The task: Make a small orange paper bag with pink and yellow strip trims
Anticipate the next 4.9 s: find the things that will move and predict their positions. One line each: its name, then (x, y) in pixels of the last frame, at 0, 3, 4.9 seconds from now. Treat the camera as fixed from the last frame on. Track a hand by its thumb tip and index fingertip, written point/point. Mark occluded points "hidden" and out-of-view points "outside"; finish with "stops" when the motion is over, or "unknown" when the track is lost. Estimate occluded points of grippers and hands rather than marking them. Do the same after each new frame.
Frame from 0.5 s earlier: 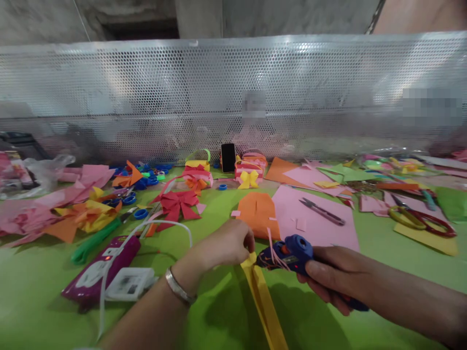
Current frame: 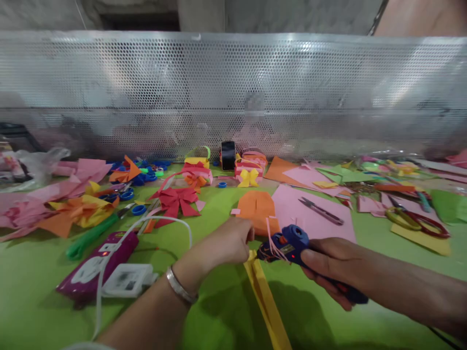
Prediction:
yellow paper strip: (266, 301) (254, 267) (258, 279)
blue hot glue gun: (296, 248) (332, 280) hidden
left hand: (241, 249)/(250, 246) (225, 219)/(230, 223) (250, 274)/(237, 263)
right hand: (288, 250)/(312, 280) (318, 291)/(355, 331) unknown

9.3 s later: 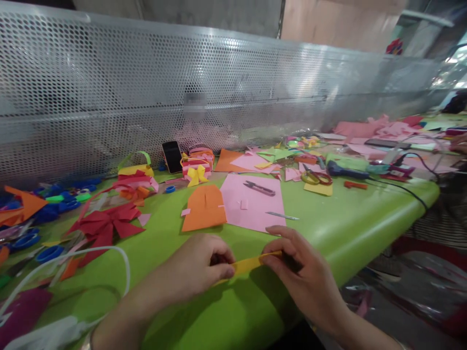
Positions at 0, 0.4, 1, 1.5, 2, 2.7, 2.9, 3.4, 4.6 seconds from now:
yellow paper strip: (242, 266) (239, 263) (245, 267) (218, 235) (224, 201) (206, 214) (206, 208) (170, 199) (173, 196)
left hand: (234, 273)/(235, 276) (233, 262)/(233, 271) (235, 273)/(234, 279) (210, 241)/(209, 248) (167, 208)/(168, 218) (161, 196)/(158, 205) (125, 189)/(132, 204) (169, 195)/(169, 204) (191, 212)/(194, 210)
right hand: (268, 252)/(267, 234) (265, 262)/(251, 244) (271, 259)/(256, 268) (229, 232)/(234, 241) (234, 208)/(247, 215) (220, 227)/(226, 235) (218, 221)/(226, 228) (217, 218)/(226, 225) (261, 183)/(262, 186)

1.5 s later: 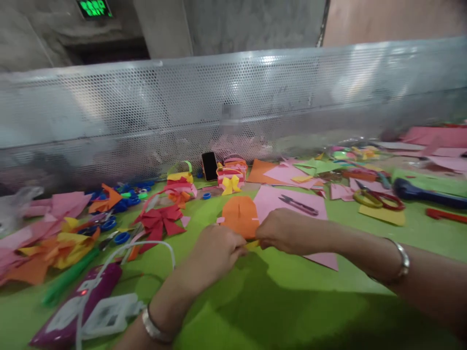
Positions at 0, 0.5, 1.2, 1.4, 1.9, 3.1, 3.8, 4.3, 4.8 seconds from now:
yellow paper strip: (252, 246) (261, 211) (242, 222) (242, 216) (211, 202) (214, 200) (197, 202) (204, 205) (206, 205)
dark thread snips: (299, 205) (299, 205) (299, 205) (299, 205) (299, 205) (299, 205) (259, 205) (252, 217) (254, 220)
left hand: (245, 251)/(244, 258) (209, 212)/(209, 221) (205, 201)/(202, 209) (178, 191)/(183, 205) (212, 201)/(211, 208) (228, 219)/(231, 217) (222, 215)/(220, 211) (234, 215)/(231, 213) (239, 216)/(232, 215)
right hand: (265, 245)/(271, 256) (272, 221)/(286, 231) (256, 238)/(262, 248) (255, 231)/(262, 241) (253, 229)/(263, 238) (302, 197)/(302, 200) (265, 204)/(264, 217) (251, 218)/(248, 233) (251, 220)/(251, 237)

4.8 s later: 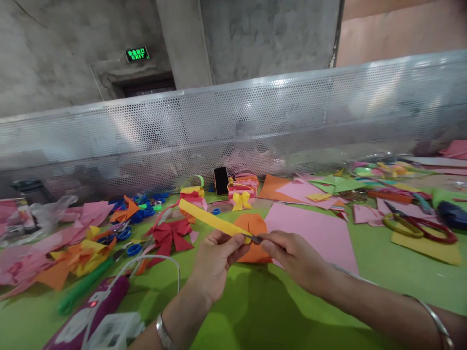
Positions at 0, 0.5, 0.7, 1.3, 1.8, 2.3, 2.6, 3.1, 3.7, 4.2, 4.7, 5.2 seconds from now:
yellow paper strip: (215, 222) (214, 222) (215, 222) (217, 221) (220, 221) (222, 222) (227, 225) (229, 225) (233, 229) (234, 230) stops
left hand: (248, 235)/(241, 234) (248, 236)/(242, 234) (248, 237)/(242, 234) (253, 241)/(248, 233) (244, 231)/(240, 230) (246, 232)/(244, 232) (250, 235)/(248, 234) (255, 239)/(252, 236) (260, 244)/(258, 238) (260, 244)/(259, 239) (261, 248)/(258, 244) (263, 250)/(258, 247)
right hand: (262, 241)/(261, 259) (261, 242)/(260, 258) (261, 242)/(265, 260) (260, 243)/(266, 262) (262, 241)/(272, 259) (262, 243)/(276, 259) (261, 244)/(270, 261) (260, 245)/(266, 262) (259, 246)/(257, 262) (260, 247)/(272, 265) stops

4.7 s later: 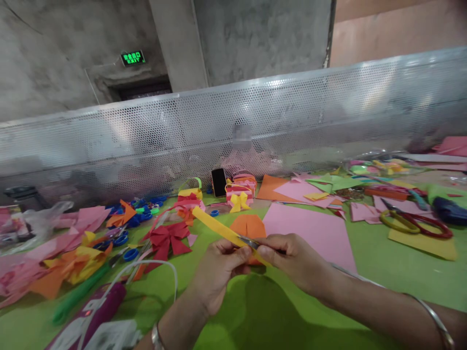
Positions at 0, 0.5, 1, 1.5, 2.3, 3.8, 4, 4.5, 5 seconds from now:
yellow paper strip: (230, 235) (230, 236) (231, 239) (235, 242) (238, 247) (237, 237) (237, 243) (236, 246) (234, 240)
dark thread snips: (260, 246) (260, 247) (259, 247) (259, 248) (259, 250) (273, 245) (275, 250) stops
left hand: (258, 250)/(255, 246) (260, 252)/(255, 249) (260, 254)/(256, 250) (264, 258)/(261, 253) (266, 260)/(262, 257) (260, 251)/(255, 249) (245, 235)/(242, 241) (207, 215)/(206, 219) (242, 237)/(240, 245)
right hand: (258, 248)/(266, 267) (258, 249)/(269, 268) (258, 250)/(270, 270) (257, 251)/(258, 269) (256, 250)/(261, 271) (255, 258)/(269, 269) (257, 258)/(269, 271) (256, 264)/(268, 273) (255, 259)/(270, 271)

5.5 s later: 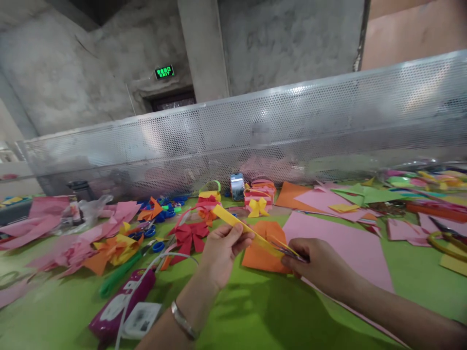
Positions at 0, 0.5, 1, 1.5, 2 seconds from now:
yellow paper strip: (252, 234) (233, 226) (254, 237) (246, 255) (256, 287)
dark thread snips: (290, 252) (296, 307) (304, 224) (292, 243) (302, 231)
left hand: (243, 224)/(244, 224) (242, 227)/(240, 216) (246, 241)/(249, 234) (240, 225)/(247, 227) (277, 257)/(272, 273)
right hand: (284, 258)/(296, 271) (297, 282)/(285, 292) (286, 228)/(286, 235) (279, 255)/(289, 261) (283, 245)/(292, 251)

